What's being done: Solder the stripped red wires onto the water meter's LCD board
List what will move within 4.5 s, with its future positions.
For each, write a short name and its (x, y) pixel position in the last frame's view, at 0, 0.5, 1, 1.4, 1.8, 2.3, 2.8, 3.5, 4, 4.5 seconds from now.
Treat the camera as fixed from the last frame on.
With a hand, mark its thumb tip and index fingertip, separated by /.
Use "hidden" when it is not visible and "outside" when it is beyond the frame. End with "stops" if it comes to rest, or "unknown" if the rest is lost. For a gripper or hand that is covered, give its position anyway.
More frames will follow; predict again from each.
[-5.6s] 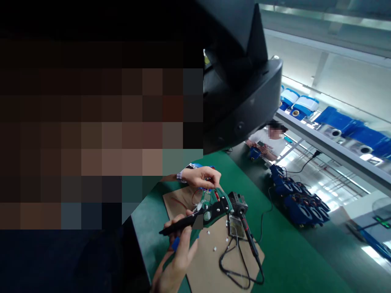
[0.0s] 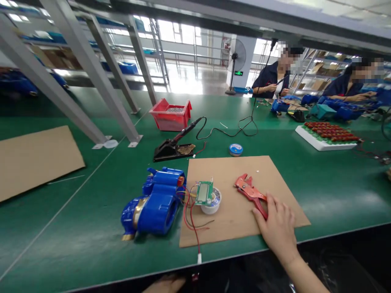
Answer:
red and black wire pair: (197, 225) (200, 221) (195, 204) (203, 225) (213, 217) (225, 206) (217, 200) (212, 203) (208, 210) (194, 211)
right hand: (256, 210)/(268, 194) (261, 209)/(271, 193) (198, 219)/(197, 197) (185, 195)/(184, 197) (195, 203)/(191, 202) (212, 202)/(208, 205) (213, 205)/(217, 202) (213, 208)/(218, 202) (202, 215)/(209, 209) (208, 213)/(208, 206)

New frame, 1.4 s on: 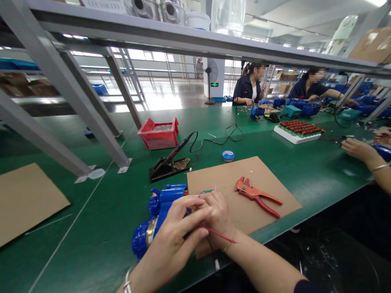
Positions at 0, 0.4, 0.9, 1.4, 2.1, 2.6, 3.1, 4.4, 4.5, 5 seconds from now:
red-orange wire stripper: (254, 194) (254, 194) (254, 194) (254, 194) (254, 194) (254, 194) (254, 194) (256, 216) (256, 216) (262, 222)
red and black wire pair: (214, 232) (222, 223) (230, 210) (222, 206) (219, 209) (216, 216) (204, 221) (214, 233) (214, 233) (221, 230)
left hand: (199, 223)/(206, 212) (190, 206)/(197, 206) (193, 208)/(203, 202) (214, 210)/(212, 213) (224, 205)/(219, 211) (220, 214)/(218, 222) (220, 214)/(215, 219) (226, 222)/(225, 234) stops
right hand: (195, 205)/(193, 208) (206, 210)/(203, 210) (221, 205)/(218, 209) (224, 206)/(225, 204) (225, 208)/(227, 202) (217, 215)/(222, 209) (222, 213)/(220, 208) (230, 226)/(230, 220) (230, 226)/(230, 220) (231, 225)/(235, 215)

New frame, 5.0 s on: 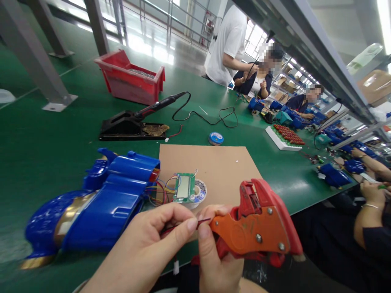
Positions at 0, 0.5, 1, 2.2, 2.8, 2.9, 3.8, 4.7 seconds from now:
red-orange wire stripper: (246, 232) (247, 233) (247, 240) (233, 232) (232, 234) (232, 233) (260, 209) (267, 221)
red and black wire pair: (183, 225) (181, 229) (189, 224) (190, 208) (189, 206) (189, 207) (188, 217) (187, 222)
left hand: (200, 223)/(192, 239) (202, 222)/(193, 242) (196, 221)/(189, 242) (193, 202)/(188, 220) (187, 198)/(184, 214) unknown
right hand: (203, 228)/(213, 216) (204, 227)/(212, 217) (206, 227)/(213, 221) (224, 286)/(211, 258) (218, 279)/(210, 267) (219, 278)/(211, 261) (205, 221)/(210, 213) (207, 233)/(214, 213)

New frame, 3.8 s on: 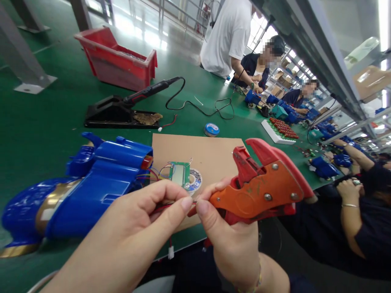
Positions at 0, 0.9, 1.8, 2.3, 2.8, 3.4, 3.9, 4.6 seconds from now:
red-orange wire stripper: (254, 195) (260, 207) (256, 203) (257, 198) (237, 226) (233, 223) stops
red and black wire pair: (180, 203) (179, 209) (180, 206) (180, 205) (192, 205) stops
left hand: (192, 200)/(184, 215) (191, 209)/(186, 217) (197, 206)/(184, 222) (196, 201)/(180, 220) (192, 200)/(174, 215) (192, 201)/(178, 218) (193, 198)/(180, 215) (190, 197)/(178, 215)
right hand: (198, 207)/(203, 199) (200, 219)/(207, 200) (203, 216)/(205, 201) (205, 215)/(206, 205) (213, 276)/(206, 251) (208, 273)/(205, 252) (210, 272)/(207, 254) (208, 270)/(210, 251)

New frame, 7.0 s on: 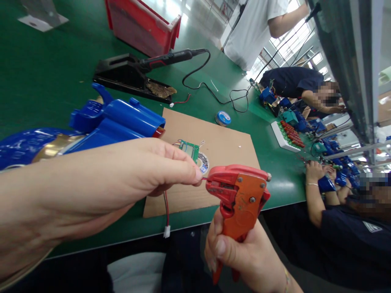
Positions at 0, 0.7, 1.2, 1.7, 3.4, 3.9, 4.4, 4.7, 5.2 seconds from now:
red-orange wire stripper: (238, 205) (242, 204) (244, 208) hidden hidden (242, 215) (303, 240) (272, 220) (237, 215)
red and black wire pair: (203, 178) (206, 180) (207, 187) (204, 193) (202, 201) (205, 189) (158, 142) (182, 167) (194, 184)
left hand: (207, 176)/(198, 195) (195, 179)/(190, 197) (189, 189)/(186, 200) (191, 199)/(178, 210) (208, 199)/(185, 211) (211, 191)/(185, 205) (176, 153)/(160, 168) (186, 163)/(166, 179) (202, 178)/(173, 195)
right hand: (211, 253)/(214, 253) (206, 244)/(218, 253) (204, 235)/(211, 234) unknown

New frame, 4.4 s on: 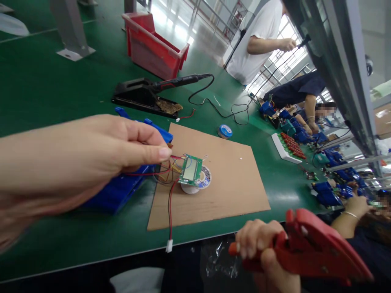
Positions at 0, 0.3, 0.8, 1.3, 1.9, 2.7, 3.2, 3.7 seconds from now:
red-orange wire stripper: (305, 251) (274, 231) (240, 224) (235, 221) (239, 219) (240, 219) (239, 228) (239, 238)
red and black wire pair: (171, 156) (192, 178) (202, 194) (204, 195) (206, 192) (205, 193) (205, 193) hidden
left hand: (187, 165)/(172, 179) (195, 174)/(178, 190) (209, 188)/(182, 204) (207, 187)/(182, 207) (208, 189)/(185, 204) (208, 188)/(186, 203) (202, 188)/(178, 205) unknown
right hand: (256, 249)/(249, 254) (242, 254)/(239, 245) (218, 269)/(206, 254) (211, 265)/(206, 255) (216, 259)/(211, 259) (214, 257)/(215, 254) unknown

